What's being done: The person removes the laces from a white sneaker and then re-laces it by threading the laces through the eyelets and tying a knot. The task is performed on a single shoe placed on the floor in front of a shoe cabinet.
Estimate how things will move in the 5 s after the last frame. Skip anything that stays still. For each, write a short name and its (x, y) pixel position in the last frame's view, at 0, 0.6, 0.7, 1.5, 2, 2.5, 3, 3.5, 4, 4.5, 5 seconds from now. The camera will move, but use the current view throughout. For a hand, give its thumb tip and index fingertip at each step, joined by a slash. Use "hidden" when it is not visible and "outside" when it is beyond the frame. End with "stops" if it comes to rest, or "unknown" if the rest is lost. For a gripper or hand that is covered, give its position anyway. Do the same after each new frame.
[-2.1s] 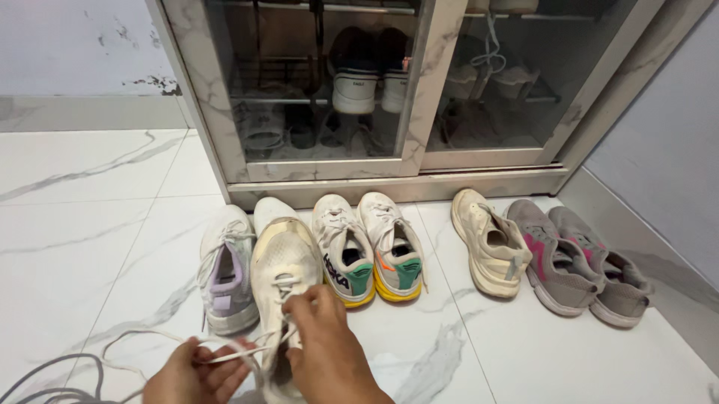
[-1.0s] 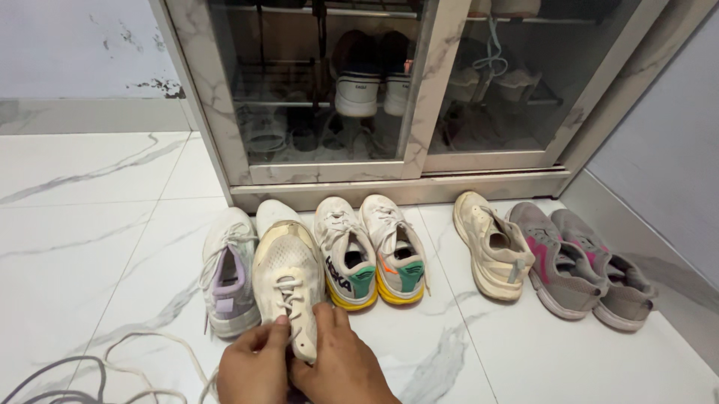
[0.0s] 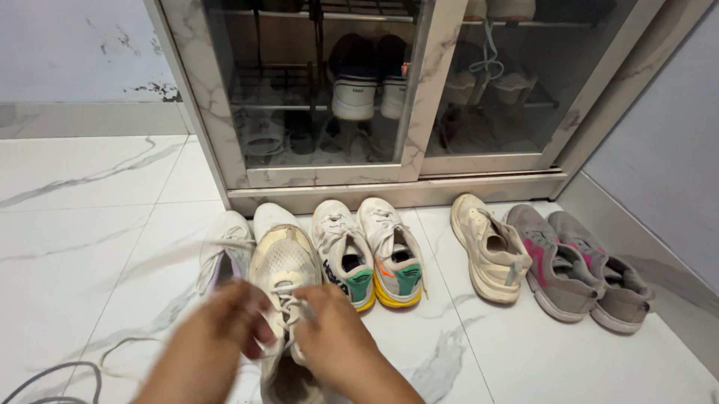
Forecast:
white shoelace: (285, 303) (292, 309) (280, 288) (278, 307) (289, 312) (296, 322) (297, 324) (299, 323) (298, 324) (295, 316) (294, 317)
left hand: (260, 298)/(269, 310) (258, 312)/(267, 277) (270, 296)/(278, 275) (259, 301)/(255, 299) (298, 348)/(293, 342) (300, 353)/(294, 350) (303, 347)/(299, 340) (302, 347)/(297, 342) (309, 347)/(304, 340) (309, 347)/(303, 341) (303, 341)/(297, 341)
right hand: (296, 316)/(293, 279) (316, 269)/(304, 267) (295, 277)/(292, 269) (294, 367)/(313, 328) (308, 355)/(316, 344) (315, 334)/(313, 340) (312, 338)/(320, 340) (322, 338)/(321, 338) (318, 340)/(320, 340) (314, 337)/(318, 338) (314, 330)/(310, 332)

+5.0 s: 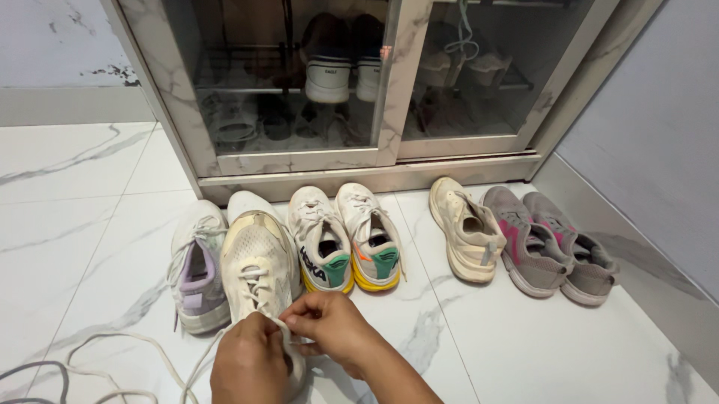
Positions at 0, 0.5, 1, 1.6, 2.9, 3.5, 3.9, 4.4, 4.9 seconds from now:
cream mesh sneaker: (261, 290) (261, 288) (257, 287) (258, 289) (249, 288) (250, 298) (273, 306) (274, 306) (273, 313)
white shoelace: (267, 309) (266, 314) (258, 312) (264, 318) (279, 308) (261, 318) (292, 289) (285, 310) (279, 319)
left hand: (277, 332)/(271, 333) (268, 334)/(256, 320) (276, 341)/(254, 314) (270, 338)/(251, 322) (272, 316)/(263, 310) (272, 330)/(251, 291) (269, 345)/(254, 323) (262, 333)/(261, 372) (255, 317)/(262, 322)
right hand: (288, 320)/(284, 323) (281, 326)/(280, 327) (276, 328)/(278, 328) (280, 326)/(277, 326) (358, 221)/(355, 212) (273, 298)/(267, 305) (316, 263)/(310, 265) (308, 284)/(323, 306) (297, 309)/(308, 293)

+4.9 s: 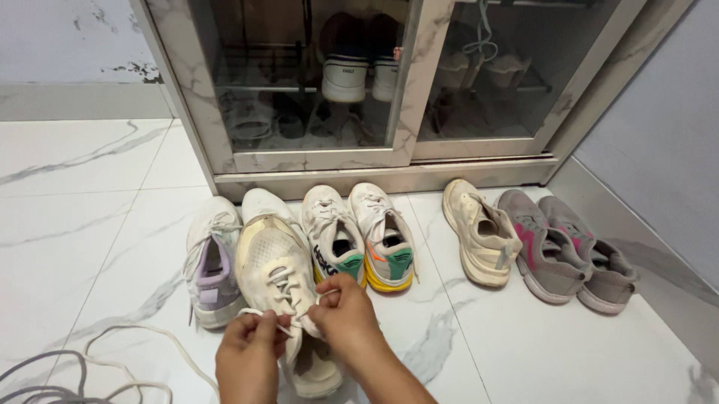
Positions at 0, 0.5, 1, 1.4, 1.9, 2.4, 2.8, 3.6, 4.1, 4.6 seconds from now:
white shoelace: (292, 314) (281, 283) (274, 281) (291, 286) (288, 290) (300, 315) (295, 322) (289, 327) (289, 330) (278, 299)
left hand: (269, 312)/(275, 317) (250, 277)/(260, 271) (273, 289)/(272, 284) (290, 304)/(286, 268) (216, 285)/(232, 287) (185, 356)/(151, 359) (294, 342)/(275, 339) (226, 323)/(241, 334) (220, 330)/(235, 330) (269, 310)/(278, 297)
right hand: (310, 305)/(321, 290) (301, 257)/(284, 245) (279, 287)/(260, 258) (292, 276)/(296, 280) (318, 265)/(314, 262) (384, 285)/(372, 275) (315, 323)/(323, 308) (331, 280)/(326, 304) (333, 276)/(327, 294) (291, 297)/(288, 309)

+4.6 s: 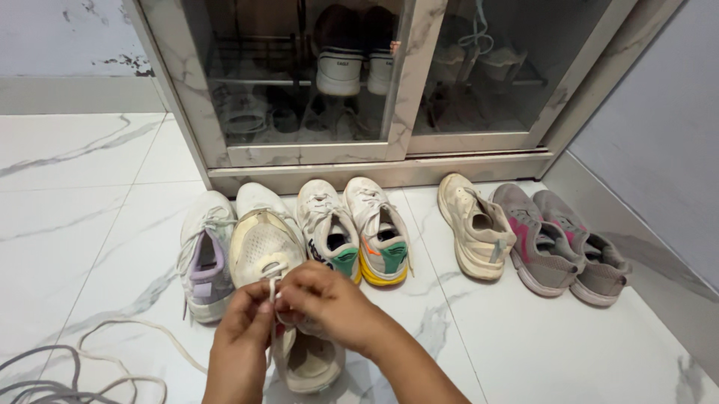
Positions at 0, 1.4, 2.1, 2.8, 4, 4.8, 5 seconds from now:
cream mesh sneaker: (283, 301) (283, 301) (283, 301) (283, 301) (239, 318) (321, 289) (330, 287)
white shoelace: (275, 292) (296, 313) (312, 334) (310, 336) (255, 337) (329, 296) (331, 290)
left hand: (267, 303)/(276, 290) (276, 318)/(275, 308) (243, 335)/(238, 336) (225, 348)/(228, 343) (257, 355)/(236, 330) (349, 351)/(310, 286) (338, 340)/(311, 279)
right hand: (289, 290)/(286, 302) (294, 298)/(292, 307) (322, 289)/(321, 279) (334, 296)/(326, 294) (293, 364)/(280, 307) (345, 310)/(340, 275) (341, 297)/(346, 268)

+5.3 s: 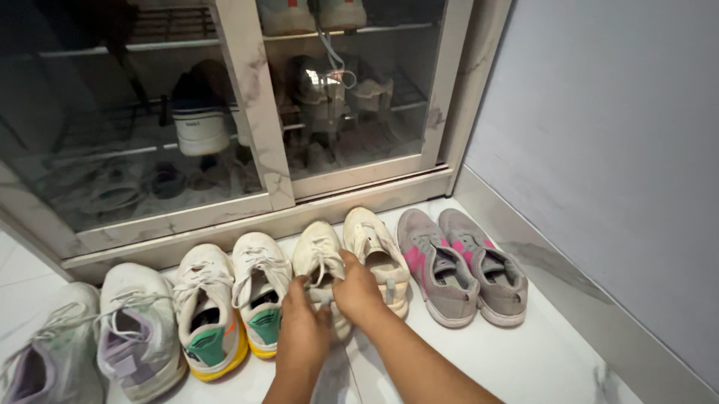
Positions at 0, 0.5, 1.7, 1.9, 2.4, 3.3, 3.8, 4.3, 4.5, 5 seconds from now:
cream mesh sneaker: (320, 275) (301, 280) (430, 238) stops
cream mesh sneaker: (376, 256) (352, 259) (320, 303) (326, 302) (331, 308) (283, 330) stops
white shoelace: (321, 258) (298, 262) (420, 214) stops
white shoelace: (173, 323) (173, 323) (173, 323) (173, 323) (205, 321) (118, 320) (206, 288) (209, 255) (83, 292) (164, 208)
left hand: (330, 308)/(307, 275) (307, 316)/(297, 297) (317, 328)/(318, 303) (327, 328)/(325, 301) (280, 370)/(270, 351) (265, 273)/(256, 254) (233, 282)/(223, 263) (136, 323)/(117, 314) (143, 318)/(123, 301) (209, 251)/(204, 238)
right hand: (341, 278)/(343, 249) (370, 289)/(362, 275) (329, 359)/(329, 347) (339, 348)/(343, 341) (353, 297)/(359, 302) (300, 288)/(303, 290) (386, 254)/(388, 266) (461, 191)/(458, 196) (407, 201)/(401, 214) (315, 205)/(307, 204)

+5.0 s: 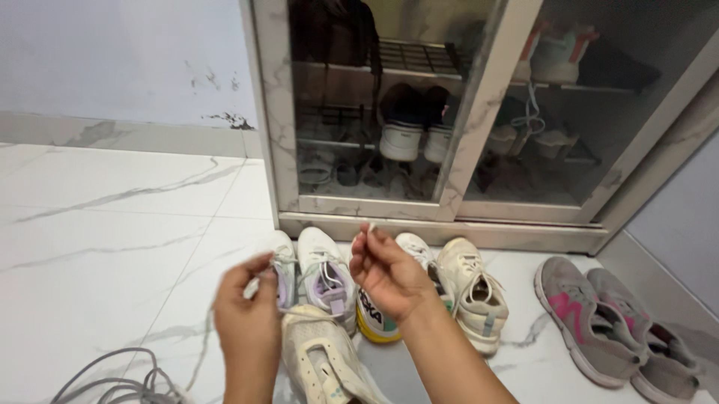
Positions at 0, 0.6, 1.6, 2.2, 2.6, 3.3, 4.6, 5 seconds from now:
cream mesh sneaker: (326, 361) (319, 364) (327, 371) (325, 371) (325, 364) (337, 375) stops
white shoelace: (309, 256) (289, 333) (308, 322) (312, 337) (301, 322) (320, 309) (287, 301) (289, 337)
left hand: (274, 280)/(271, 267) (318, 364)/(310, 351) (320, 359)/(317, 352) (313, 354)/(305, 359) (265, 311)/(270, 321) (308, 308)/(310, 320) (92, 287)/(91, 266) (177, 281)/(180, 268)
right hand: (368, 247)/(361, 246) (332, 334)/(334, 332) (322, 359)/(331, 346) (331, 355)/(337, 334) (338, 351)/(339, 334) (307, 333)/(309, 317) (384, 283)/(381, 291) (373, 282)/(370, 286)

